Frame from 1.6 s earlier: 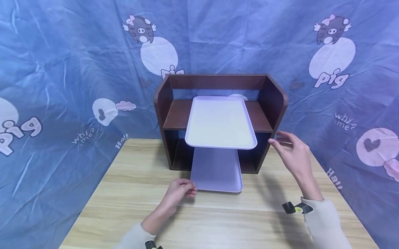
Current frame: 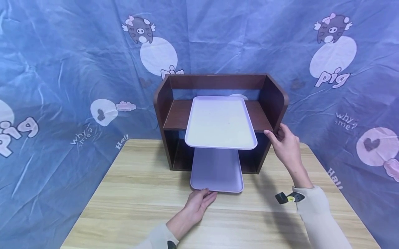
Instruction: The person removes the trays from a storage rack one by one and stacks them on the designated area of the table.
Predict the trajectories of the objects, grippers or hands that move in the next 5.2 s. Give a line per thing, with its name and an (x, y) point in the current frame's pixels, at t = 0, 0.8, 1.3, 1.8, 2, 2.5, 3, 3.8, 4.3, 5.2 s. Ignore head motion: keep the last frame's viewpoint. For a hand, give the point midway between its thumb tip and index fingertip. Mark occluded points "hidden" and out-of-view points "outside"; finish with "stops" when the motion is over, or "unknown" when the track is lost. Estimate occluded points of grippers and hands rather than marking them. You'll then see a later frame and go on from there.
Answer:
lavender plastic tray: (216, 163) (212, 160) (211, 160) (212, 162) (212, 162) (212, 164) (213, 165) (211, 168) (211, 172) (213, 178)
left hand: (212, 191) (205, 184) (202, 183) (196, 182) (194, 183) (192, 183) (189, 180) (180, 177) (177, 175) (176, 176)

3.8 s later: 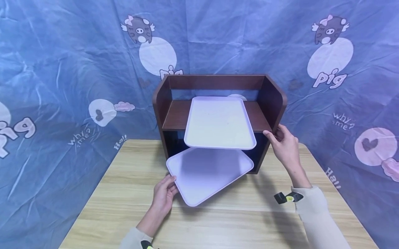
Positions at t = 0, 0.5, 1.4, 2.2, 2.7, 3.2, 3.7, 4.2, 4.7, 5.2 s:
lavender plastic tray: (210, 168) (211, 171) (212, 179) (213, 190) (213, 197) (213, 201) (213, 203) stops
left hand: (179, 177) (176, 175) (175, 176) (177, 183) (177, 187) (178, 190) (180, 191) (180, 192) (178, 195) (177, 198)

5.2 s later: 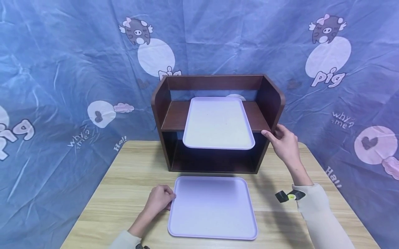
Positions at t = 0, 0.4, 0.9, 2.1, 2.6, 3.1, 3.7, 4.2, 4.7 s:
left hand: (177, 199) (177, 199) (174, 189) (187, 164) (201, 154) (212, 150) (214, 144) (210, 141) (207, 141)

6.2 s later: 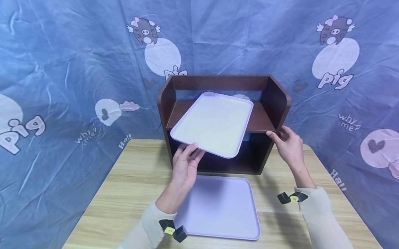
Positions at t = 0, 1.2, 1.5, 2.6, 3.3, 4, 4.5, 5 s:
lavender tray with white liner: (214, 122) (222, 128) (223, 128) (224, 145) (222, 159) (222, 171) (220, 173) (219, 177)
left hand: (197, 144) (184, 140) (183, 142) (174, 144) (172, 150) (172, 158) (173, 164) (173, 168)

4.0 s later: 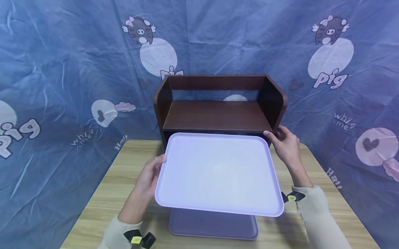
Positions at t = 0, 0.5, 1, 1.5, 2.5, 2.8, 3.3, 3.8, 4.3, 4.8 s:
lavender tray with white liner: (219, 172) (218, 174) (216, 177) (214, 183) (211, 189) (211, 193) (212, 198) (212, 202) stops
left hand: (168, 160) (170, 165) (170, 170) (171, 174) (172, 181) (173, 185) (176, 189) (178, 193) stops

